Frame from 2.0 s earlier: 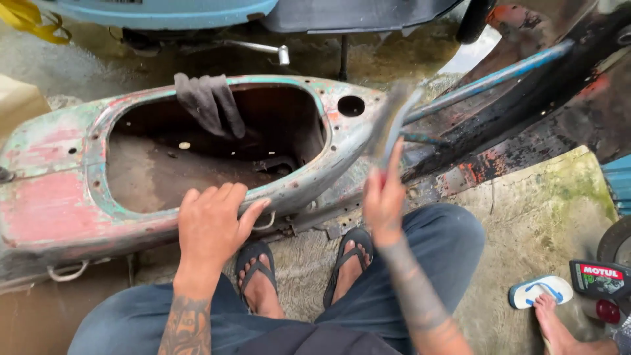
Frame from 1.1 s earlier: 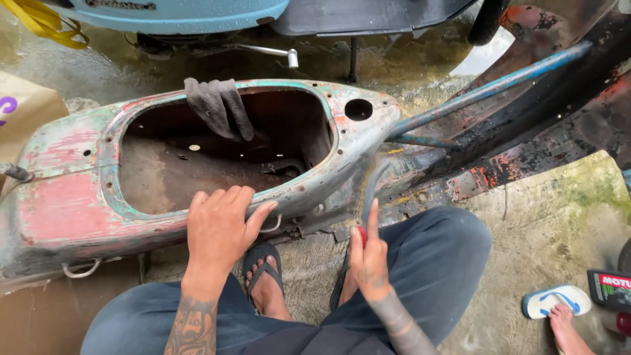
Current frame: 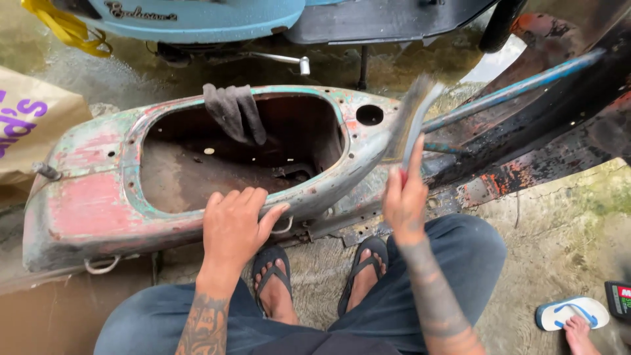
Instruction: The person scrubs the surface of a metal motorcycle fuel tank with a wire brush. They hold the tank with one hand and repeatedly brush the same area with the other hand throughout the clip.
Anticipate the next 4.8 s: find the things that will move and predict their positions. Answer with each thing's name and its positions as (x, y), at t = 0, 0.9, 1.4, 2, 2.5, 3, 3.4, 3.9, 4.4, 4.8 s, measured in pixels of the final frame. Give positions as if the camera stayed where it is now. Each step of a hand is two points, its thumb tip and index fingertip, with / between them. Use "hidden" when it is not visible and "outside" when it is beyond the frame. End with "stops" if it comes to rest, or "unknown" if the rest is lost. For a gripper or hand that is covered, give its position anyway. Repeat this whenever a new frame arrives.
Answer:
wire brush with red handle: (411, 132) (399, 154) (375, 193) (405, 115) (506, 111) (526, 122) (519, 123) (431, 144) (375, 214) (391, 139)
left hand: (285, 208)/(260, 207) (284, 210)/(260, 209) (283, 206)/(253, 213) (281, 208)/(256, 206) (282, 209)/(257, 203) (292, 203)/(260, 211) (293, 202)/(260, 210) (303, 203)/(270, 211) stops
right hand: (392, 170)/(420, 137) (391, 190)/(410, 160) (364, 231)/(387, 201) (396, 154)/(412, 119) (497, 136)/(491, 125) (510, 149)/(507, 152) (509, 143)/(506, 147) (428, 163)/(421, 166) (377, 234)/(378, 239) (382, 162)/(383, 165)

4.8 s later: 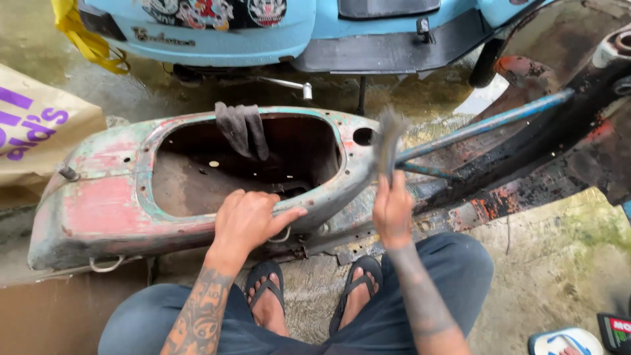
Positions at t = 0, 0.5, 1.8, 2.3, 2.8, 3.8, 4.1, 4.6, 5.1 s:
wire brush with red handle: (387, 160) (384, 193) (390, 179) (379, 205) (370, 222) (408, 156) (392, 185) (401, 161) (403, 181)
right hand: (379, 180)/(379, 184) (382, 212)/(379, 216) (385, 196)/(386, 203) (375, 224)/(377, 228) (363, 240)/(373, 232) (401, 174)/(404, 180) (376, 205)/(386, 201) (396, 181)/(404, 176) (390, 199)/(405, 191)

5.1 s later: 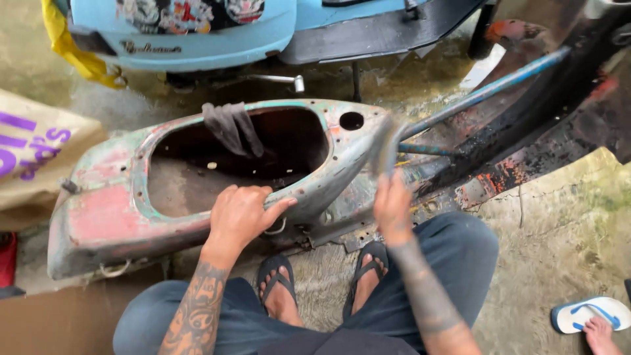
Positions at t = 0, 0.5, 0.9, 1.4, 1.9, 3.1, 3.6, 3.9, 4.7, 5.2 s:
wire brush with red handle: (388, 160) (460, 100) (485, 122) (489, 119) (483, 124) (482, 130) (400, 143) (342, 209) (341, 195) (339, 200)
left hand: (290, 207)/(263, 207) (293, 210)/(270, 195) (300, 212)/(282, 187) (324, 194)/(318, 169) (322, 190)/(314, 170) (347, 223)/(379, 210) (288, 215)/(285, 196) (288, 207)/(275, 193) stops
right hand: (378, 180)/(392, 170) (451, 113)/(443, 124) (474, 134)/(465, 139) (478, 131)/(472, 145) (477, 136)/(469, 145) (483, 139)/(468, 149) (398, 162)/(405, 140) (345, 233)/(355, 205) (336, 218)/(349, 189) (334, 223)/(348, 197)

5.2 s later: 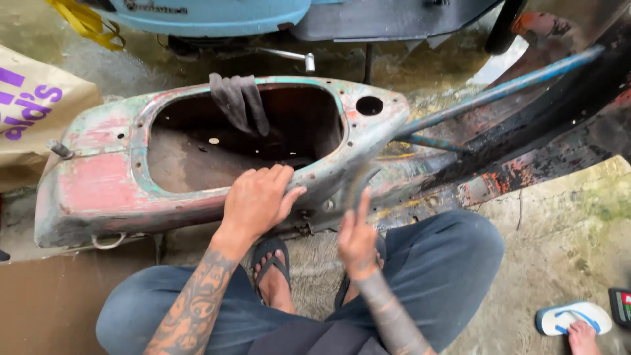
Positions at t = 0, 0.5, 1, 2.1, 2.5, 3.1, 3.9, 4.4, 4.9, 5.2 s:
wire brush with red handle: (355, 192) (397, 139) (482, 144) (415, 162) (403, 170) (396, 171) (423, 127) (444, 119) (480, 101) (499, 101)
left hand: (302, 193)/(286, 180) (304, 197)/(289, 182) (308, 195)/(285, 186) (317, 197)/(287, 192) (318, 197)/(288, 189) (315, 196)/(288, 189) (313, 197)/(284, 189) (313, 196)/(282, 189) (313, 195)/(284, 191) (317, 188)/(284, 191)
right hand: (347, 216)/(364, 190) (392, 157)/(411, 130) (469, 157)/(500, 138) (411, 176)/(434, 153) (399, 187)/(417, 160) (393, 190)/(409, 163) (419, 147)/(438, 117) (435, 141)/(455, 105) (471, 118)/(501, 89) (485, 111)/(522, 90)

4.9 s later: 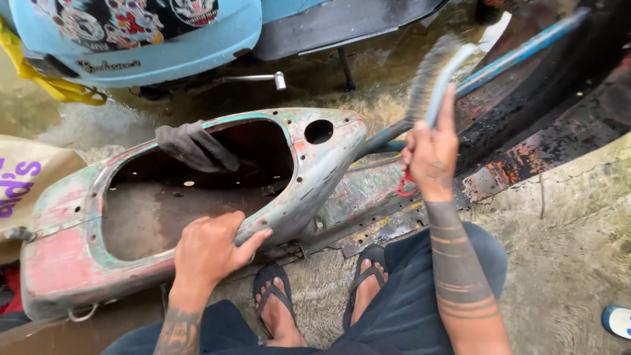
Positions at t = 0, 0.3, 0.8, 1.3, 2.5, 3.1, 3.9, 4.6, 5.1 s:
wire brush with red handle: (430, 104) (451, 100) (427, 104) (353, 148) (398, 101) (438, 108) (350, 179) (338, 193) (337, 173)
right hand: (425, 124)/(451, 87) (438, 114)/(474, 83) (415, 121)/(449, 88) (349, 169)/(366, 134) (394, 122)/(409, 82) (421, 128)/(458, 99) (351, 203)/(363, 170) (333, 219)/(348, 187) (333, 197)/(348, 164)

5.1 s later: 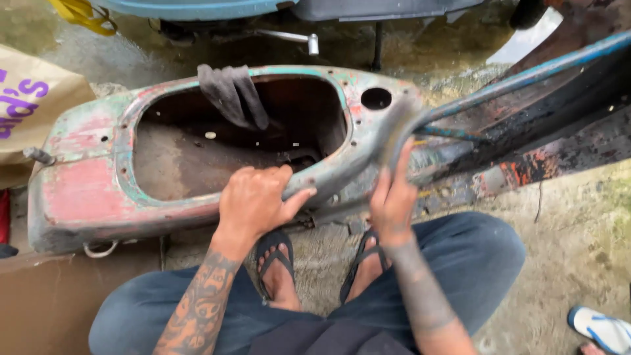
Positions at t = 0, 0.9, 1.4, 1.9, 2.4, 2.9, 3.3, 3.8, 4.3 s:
wire brush with red handle: (394, 148) (462, 128) (384, 184) (336, 200) (355, 190) (371, 159) (361, 169) (331, 212) (357, 171)
left hand: (311, 196)/(282, 188) (306, 199)/(279, 191) (276, 184)/(261, 182) (247, 203)/(226, 205) (252, 202)/(228, 203) (251, 202)/(226, 203) (252, 198)/(225, 207) (251, 201)/(225, 208) (253, 203)/(228, 207)
right hand: (385, 171)/(409, 140) (448, 147)/(482, 119) (373, 203)/(398, 174) (330, 223)/(350, 196) (347, 208)/(370, 179) (360, 180)/(388, 149) (349, 196)/(378, 168) (326, 234)/(342, 212) (349, 196)/(374, 165)

